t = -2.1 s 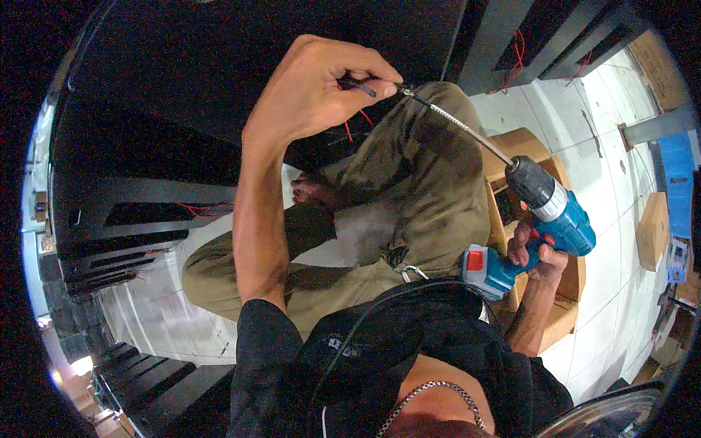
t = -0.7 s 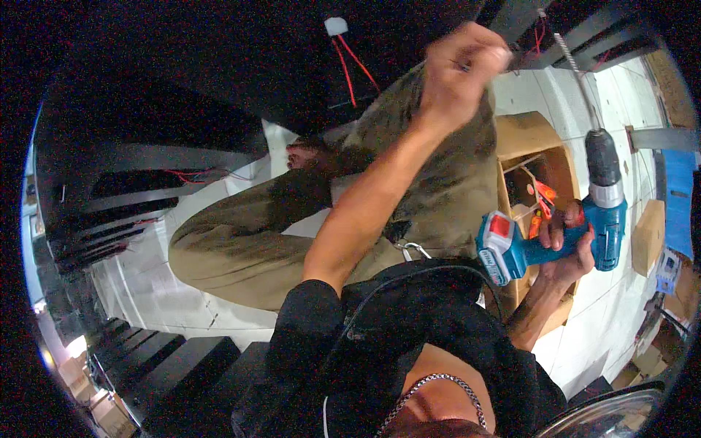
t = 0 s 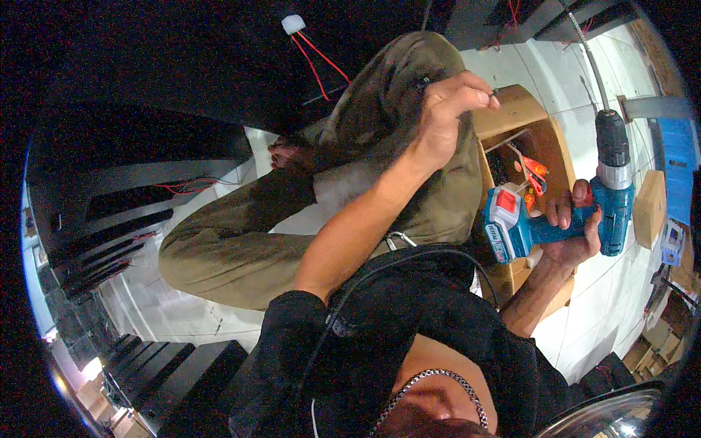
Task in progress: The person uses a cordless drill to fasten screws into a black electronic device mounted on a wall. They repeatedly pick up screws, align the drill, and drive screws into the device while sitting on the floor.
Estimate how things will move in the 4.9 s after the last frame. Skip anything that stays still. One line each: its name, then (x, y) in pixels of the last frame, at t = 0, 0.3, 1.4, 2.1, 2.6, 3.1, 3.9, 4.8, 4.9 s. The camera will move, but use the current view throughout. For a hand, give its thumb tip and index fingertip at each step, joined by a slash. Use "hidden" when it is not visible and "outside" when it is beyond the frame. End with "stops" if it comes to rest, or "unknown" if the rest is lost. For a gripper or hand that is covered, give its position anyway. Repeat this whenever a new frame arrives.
blue cordless drill: (613, 199) (609, 199) (568, 185) (533, 175) (475, 152) (415, 156) (457, 185) stops
small circuit board with red connector: (423, 84) (423, 84) (391, 65) (312, 19) (317, 8) (320, 21) (323, 24) (313, 37) (312, 36)
small black screw: hidden hidden (426, 6) (358, 22) (347, 21) (348, 30) (350, 44) (344, 48) (343, 47)
left hand: (480, 99)/(491, 98) (446, 82)/(460, 76) (368, 59)/(373, 62) (267, 29)/(277, 25) (289, 7)/(292, 4) (301, 12)/(304, 12) (277, 15)/(288, 15) (279, 35)/(288, 35) (277, 36)/(286, 36)
right hand: (602, 220)/(585, 191) (598, 219)/(582, 191) (552, 216)/(532, 181) (510, 206)/(493, 179) (445, 178)/(431, 160) (386, 178)/(376, 162) (422, 213)/(411, 193) (413, 209)/(402, 191) (412, 209)/(402, 191)

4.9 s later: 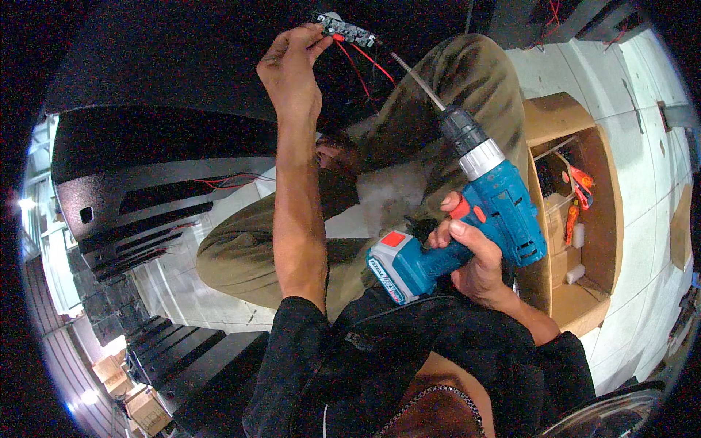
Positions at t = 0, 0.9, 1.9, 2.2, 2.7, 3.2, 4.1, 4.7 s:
blue cordless drill: (498, 197) (452, 150) (438, 137) (438, 137) (435, 138) (433, 135) (461, 166) (505, 181)
small circuit board with red connector: (345, 30) (352, 17) (353, 14) (353, 12) (356, 12) (354, 6) (348, 3) (348, 3)
small black screw: (380, 42) (366, 29) hidden hidden hidden hidden hidden hidden
left hand: (307, 30)/(316, 29) (341, 16)/(338, 12) (345, 9)/(342, 5) (346, 8)/(344, 6) (347, 9)/(344, 6) (347, 9)/(345, 5) (327, 33)/(344, 40) (322, 23)/(322, 47)
right hand: (455, 223)/(445, 201) (417, 169)/(409, 150) (403, 150)/(405, 134) (401, 149)/(405, 136) (401, 148)/(409, 138) (397, 147)/(405, 135) (424, 194)/(421, 175) (465, 225)/(459, 195)

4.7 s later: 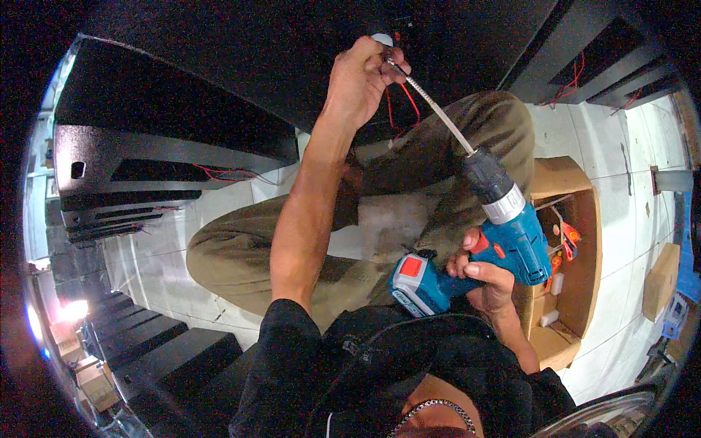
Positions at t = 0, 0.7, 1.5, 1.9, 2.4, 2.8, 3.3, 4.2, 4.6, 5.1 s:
blue cordless drill: (513, 232) (513, 231) (479, 192) (472, 185) (452, 179) (441, 184) (441, 185) (440, 180) (437, 174) (441, 254)
left hand: (376, 41)/(370, 66) (381, 44)/(389, 55) (402, 32)/(410, 31) (402, 32)/(407, 31) (396, 28)/(406, 31) (399, 52)/(399, 36) (403, 56)/(402, 37) (404, 57)/(402, 37) (403, 55)/(402, 35) (411, 98)/(421, 92)
right hand: (471, 267)/(468, 238) (470, 265)/(467, 237) (429, 213)/(438, 191) (424, 206)/(427, 186) (410, 194)/(417, 175) (401, 197)/(435, 166) (403, 198)/(439, 166) (406, 190)/(440, 159) (415, 181)/(438, 153) (412, 239)/(426, 214)

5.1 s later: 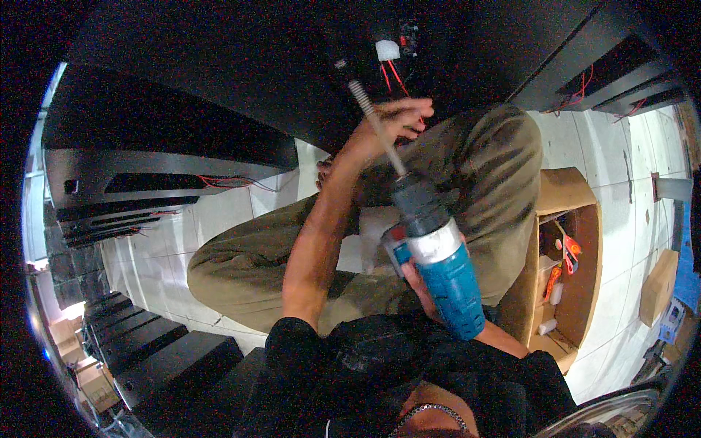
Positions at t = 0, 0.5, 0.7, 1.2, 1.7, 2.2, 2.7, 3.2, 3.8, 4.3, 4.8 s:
blue cordless drill: (444, 272) (421, 300) (424, 305) (432, 291) (434, 283) (422, 290) (409, 271) (403, 260) (371, 219) (428, 236) (411, 227)
left hand: (416, 109)/(426, 101) (390, 127)/(396, 132) (399, 83)/(398, 74) (384, 48)/(378, 40) (379, 73)/(375, 67) (250, 127)/(265, 121) outside outside unknown
right hand: (414, 256)/(429, 231) (394, 296)/(391, 278) (411, 299)/(397, 284) (414, 286)/(400, 264) (415, 270)/(409, 249) (386, 309)/(384, 277) (378, 310)/(374, 279) (379, 293)/(378, 268) (351, 269)/(356, 248) (419, 269)/(421, 247) (397, 271)/(397, 247)

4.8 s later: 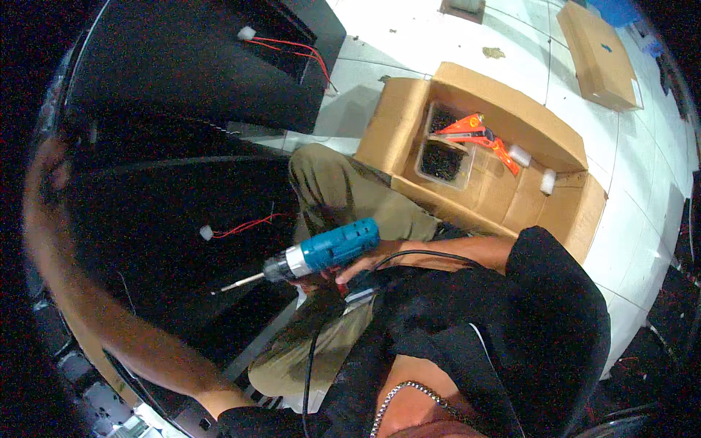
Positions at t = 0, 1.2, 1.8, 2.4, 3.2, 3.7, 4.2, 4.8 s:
blue cordless drill: (320, 252) (290, 233) (298, 227) (304, 226) (351, 212) (351, 202) (350, 200) (344, 198)
small circuit board with red connector: hidden (445, 178) (447, 171) (447, 164) (176, 284) (177, 286) (178, 287) (183, 288)
left hand: (155, 54)/outside (432, 179)/(434, 173) (430, 170)/(429, 171) (443, 168)/(442, 161) (189, 269)/(190, 263) (185, 274)/(185, 267) (185, 276)/(189, 269) (194, 281)/(196, 276)
right hand: (343, 275)/(333, 266) (351, 277)/(338, 268) (356, 272)/(341, 263) (347, 264)/(329, 255) (353, 256)/(339, 247) (358, 251)/(347, 241) (360, 249)/(347, 237) (357, 246)/(343, 232)

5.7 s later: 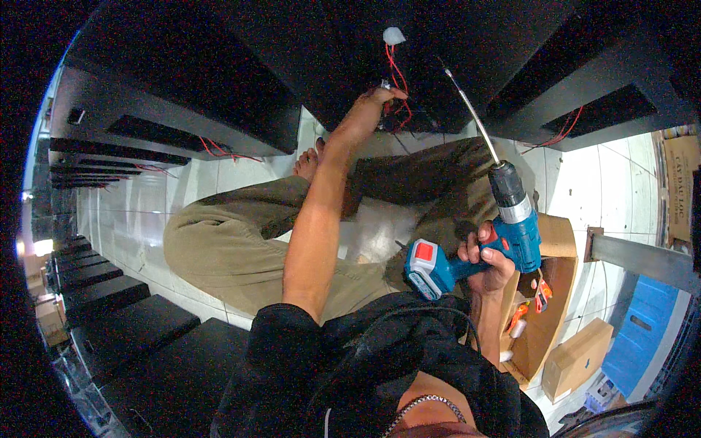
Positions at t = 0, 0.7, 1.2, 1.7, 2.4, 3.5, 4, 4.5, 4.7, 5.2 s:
blue cordless drill: (518, 231) (516, 232) (516, 235) (502, 234) (491, 227) (434, 177) (426, 174) (429, 175) stops
small circuit board with red connector: (382, 88) (378, 108) (397, 92) (403, 49) (403, 50) (418, 39) (411, 40) hidden hidden hidden
small black screw: (441, 61) (443, 66) (452, 66) (443, 78) (424, 76) hidden hidden hidden hidden hidden
left hand: (393, 95)/(404, 95) (365, 103)/(376, 94) (387, 92)/(395, 84) (403, 58)/(400, 53) (401, 60)/(397, 56) (415, 33)/(411, 29) (395, 31)/(393, 27) (397, 19)/(400, 18) stops
right hand: (487, 254)/(485, 235) (486, 255)/(484, 233) (484, 257)/(483, 234) (476, 254)/(470, 233) (461, 248)/(457, 225) (405, 183)/(409, 174) (405, 179)/(434, 157) (404, 177)/(435, 159) (403, 180)/(441, 158) (406, 182)/(441, 165)

